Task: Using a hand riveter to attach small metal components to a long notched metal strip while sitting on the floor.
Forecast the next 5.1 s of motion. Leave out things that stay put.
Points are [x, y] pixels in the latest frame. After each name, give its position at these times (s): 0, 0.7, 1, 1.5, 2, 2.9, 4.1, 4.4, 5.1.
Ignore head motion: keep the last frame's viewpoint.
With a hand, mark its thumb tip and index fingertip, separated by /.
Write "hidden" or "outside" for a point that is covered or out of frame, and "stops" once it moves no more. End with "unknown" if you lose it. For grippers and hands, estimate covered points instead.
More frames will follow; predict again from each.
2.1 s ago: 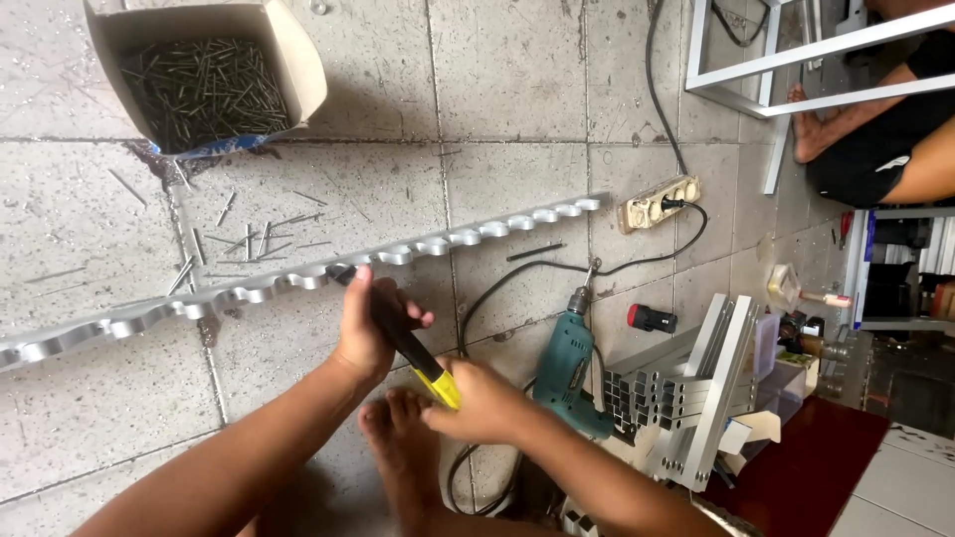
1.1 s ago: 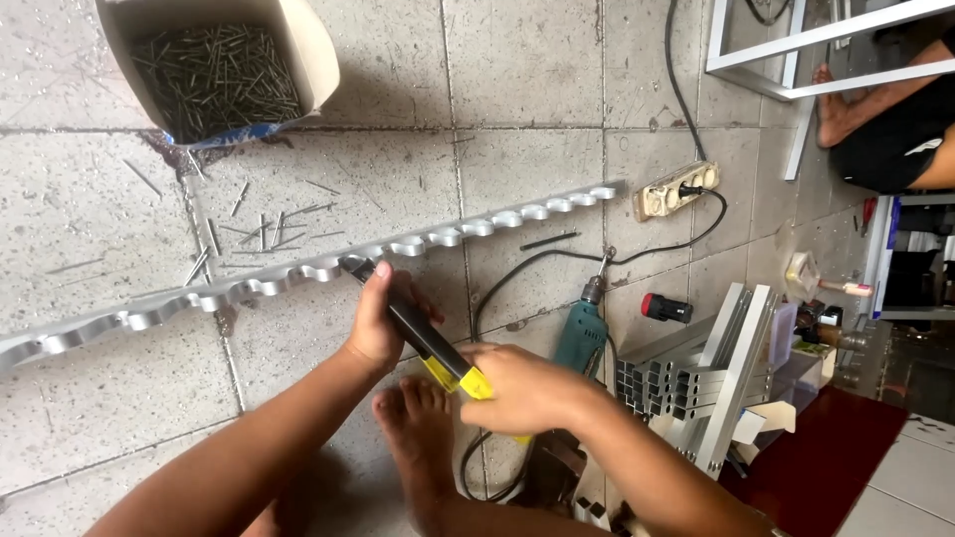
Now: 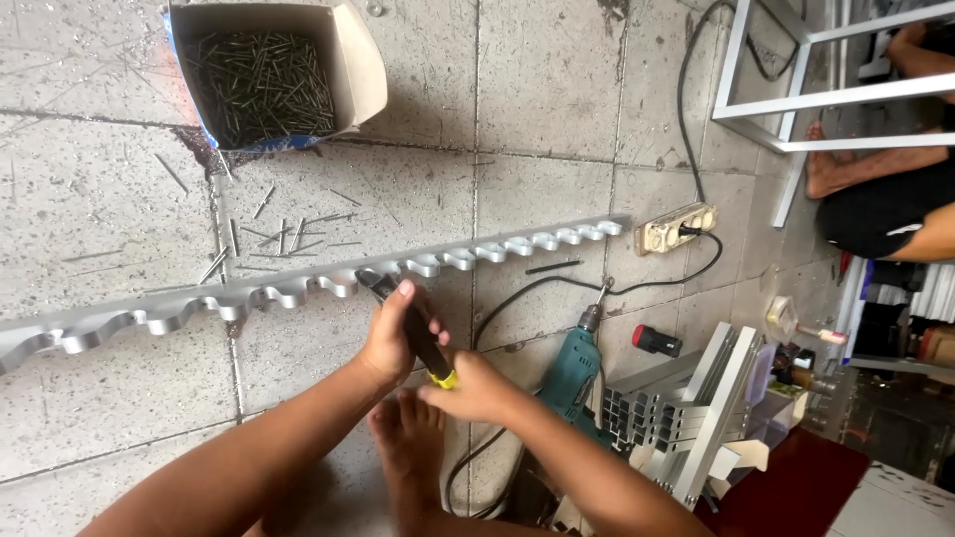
black hand riveter with yellow grips: [422, 340] [422, 342] [425, 333] [426, 340] [427, 380] hidden hidden hidden [318, 402]
small silver blind rivet: hidden hidden hidden hidden hidden hidden [400, 402] [345, 451] hidden
left hand: [410, 281]/[426, 316] [396, 269]/[418, 309] [394, 266]/[421, 308] [415, 277]/[431, 322] [433, 396]/[415, 342] [386, 413]/[390, 428] unknown
right hand: [429, 399]/[441, 388] [422, 401]/[441, 393] [426, 372]/[445, 376] [425, 393]/[440, 392] [522, 489]/[523, 473] [225, 81]/[221, 88] [370, 427]/[361, 420] [335, 440]/[320, 439] [389, 524]/[319, 455]

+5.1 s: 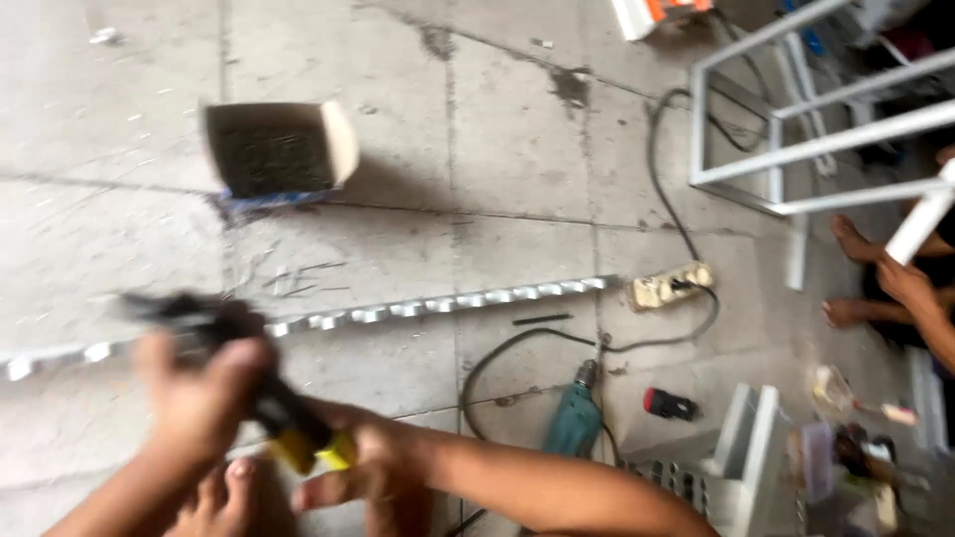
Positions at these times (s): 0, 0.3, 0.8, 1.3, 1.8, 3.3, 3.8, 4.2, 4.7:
black hand riveter with yellow grips: [269, 391] [395, 395] [363, 399] [366, 369] [378, 377] [359, 376] stops
long notched silver metal strip: [284, 327] [225, 344] [221, 348] [242, 338] stops
left hand: [253, 351]/[245, 333] [269, 387]/[233, 351] [240, 358]/[232, 337] [295, 459]/[282, 405] [338, 416]/[350, 384] [311, 334]/[363, 366] [310, 330]/[362, 360] [302, 331]/[360, 363] [312, 332]/[367, 362]
right hand: [312, 500]/[268, 448] [407, 450]/[380, 431] [380, 431]/[371, 441] [386, 390]/[421, 403] [391, 398]/[419, 421] [397, 438]/[409, 427] [376, 413]/[382, 414] [392, 431]/[403, 425] [370, 441]/[381, 410]

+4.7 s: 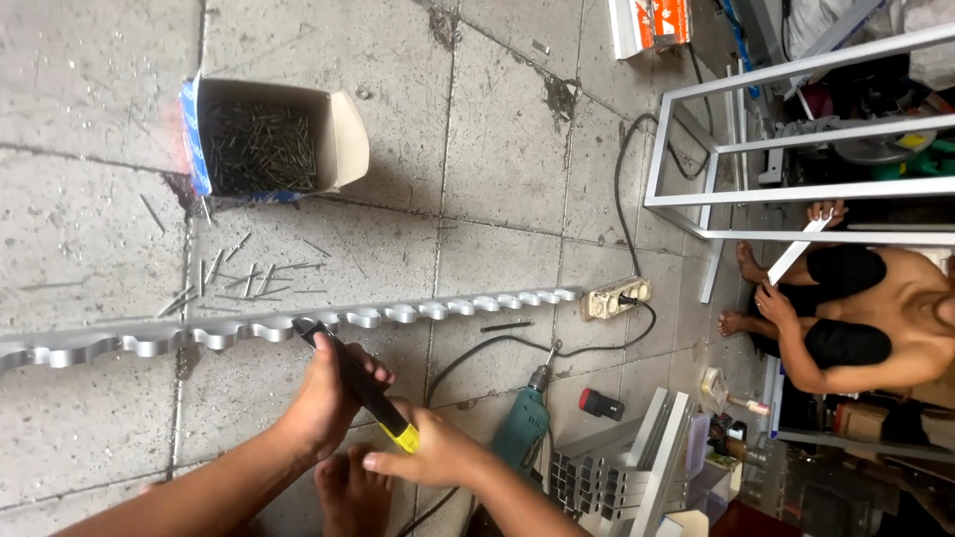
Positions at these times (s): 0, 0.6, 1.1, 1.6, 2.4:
black hand riveter with yellow grips: [369, 392] [366, 387] [380, 406] [369, 399] [382, 414]
left hand: [312, 338]/[366, 370] [317, 337]/[367, 373] [328, 353]/[380, 383] [321, 342]/[365, 377] [333, 339]/[373, 380]
right hand: [378, 461]/[382, 423] [380, 440]/[396, 442] [444, 480]/[447, 468] [382, 438]/[392, 439] [382, 481]/[391, 467]

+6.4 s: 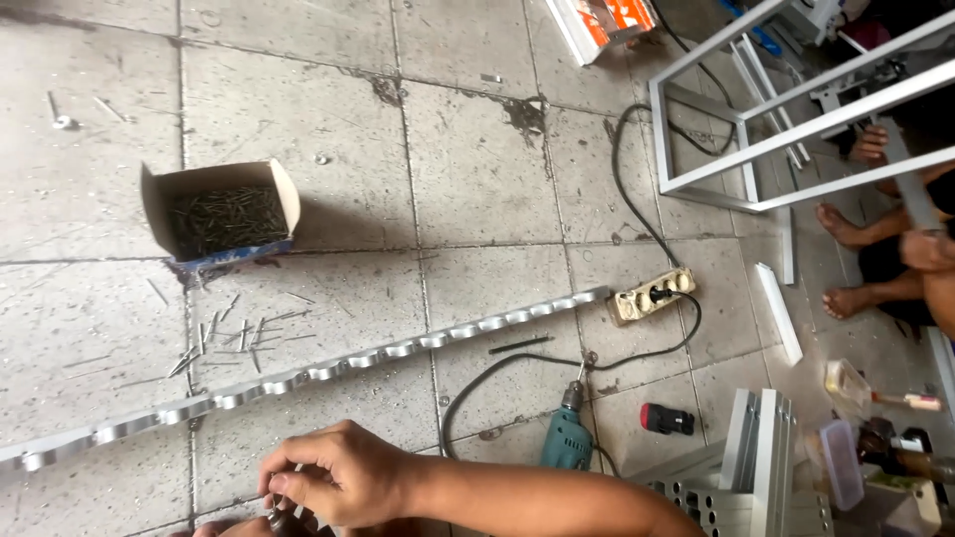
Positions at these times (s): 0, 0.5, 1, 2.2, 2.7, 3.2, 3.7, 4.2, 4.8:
black hand riveter with yellow grips: hidden hidden [233, 510] [349, 445] [364, 426] [379, 409] [355, 420] [343, 408] [343, 427]
long notched silver metal strip: [231, 397] [231, 397] [231, 397] [171, 419] [170, 425] [154, 387] stops
small silver blind rivet: [278, 500] [208, 490] [142, 481] hidden hidden hidden hidden hidden hidden
right hand: [280, 489]/[270, 491] [260, 501]/[256, 514] [279, 496]/[255, 466] [374, 512]/[367, 489] [389, 458]/[402, 419] [397, 451]/[413, 445] [391, 467]/[406, 463] [378, 464]/[384, 449] [388, 486]/[385, 418]

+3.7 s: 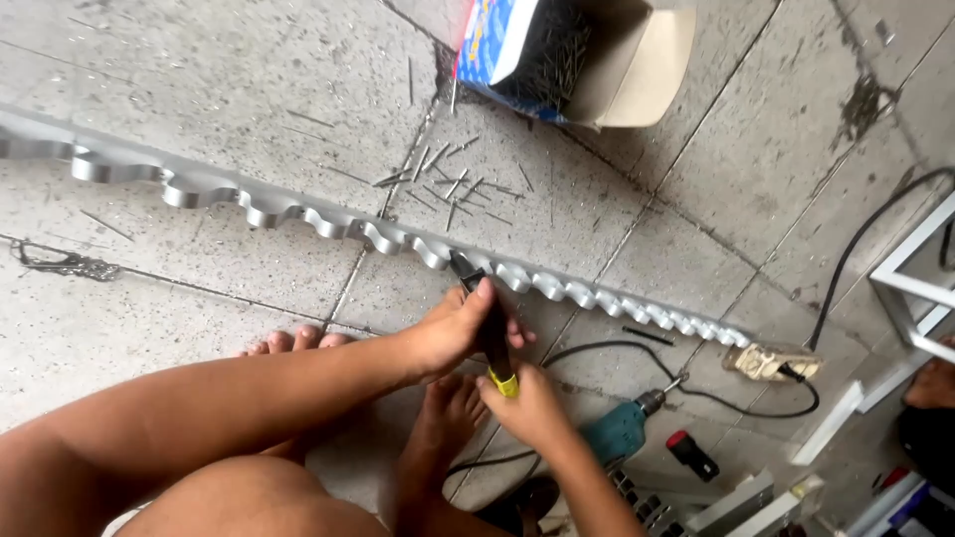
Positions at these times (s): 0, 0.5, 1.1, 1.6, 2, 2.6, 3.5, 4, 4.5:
black hand riveter with yellow grips: [494, 336] [503, 330] [500, 356] [488, 326] [493, 339] [492, 349] [484, 327] [476, 331] [485, 313]
left hand: [484, 281]/[511, 335] [468, 257]/[512, 312] [470, 267]/[506, 325] [442, 249]/[490, 324] [437, 243]/[493, 320] [448, 243]/[497, 319] [433, 232]/[483, 312] [430, 236]/[482, 312] [429, 224]/[484, 305]
right hand: [484, 384]/[495, 387] [496, 398]/[503, 382] [522, 457]/[536, 370] [492, 365]/[503, 362] [504, 410]/[531, 355] [503, 454]/[540, 364] [486, 377]/[520, 339] [487, 420]/[519, 342] [483, 354]/[508, 336]

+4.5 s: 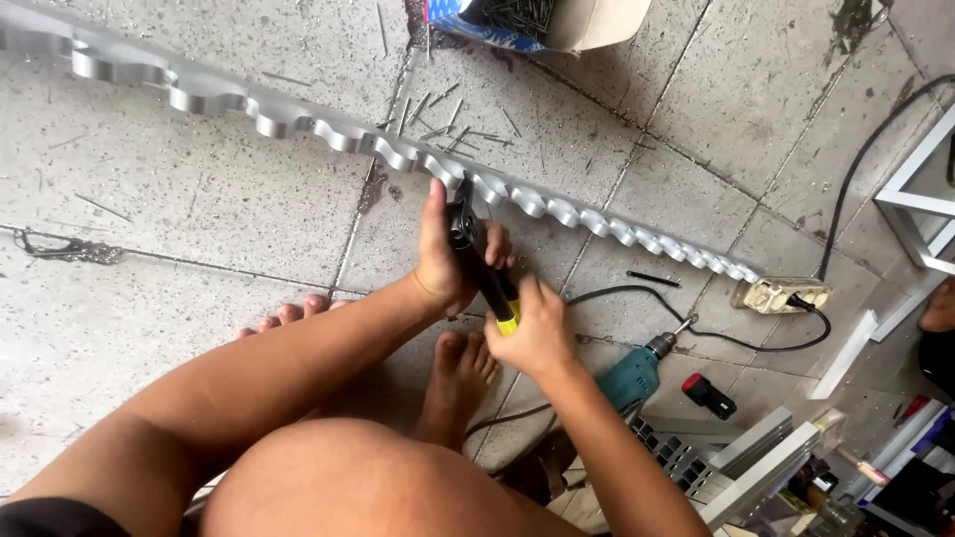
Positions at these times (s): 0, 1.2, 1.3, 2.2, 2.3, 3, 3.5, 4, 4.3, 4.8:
black hand riveter with yellow grips: [486, 273] [520, 292] [517, 292] [534, 299] [533, 295] [543, 302] [532, 298] [543, 298] [549, 338] [530, 332]
left hand: [424, 183]/[485, 260] [565, 239]/[545, 257] [553, 237]/[540, 260] [551, 238]/[537, 270] [551, 239]/[536, 270] [557, 238]/[554, 262] [559, 228]/[552, 257] [587, 263]/[566, 296] [600, 298]/[567, 304] [536, 333]/[520, 306]
right hand: [488, 317]/[511, 297] [500, 334]/[524, 337] [485, 345]/[514, 340] [501, 358]/[530, 345] [499, 349]/[528, 339] [563, 408]/[555, 364] [482, 367]/[520, 339] [495, 353]/[510, 355] [522, 419]/[508, 358] [680, 424]/[562, 386]

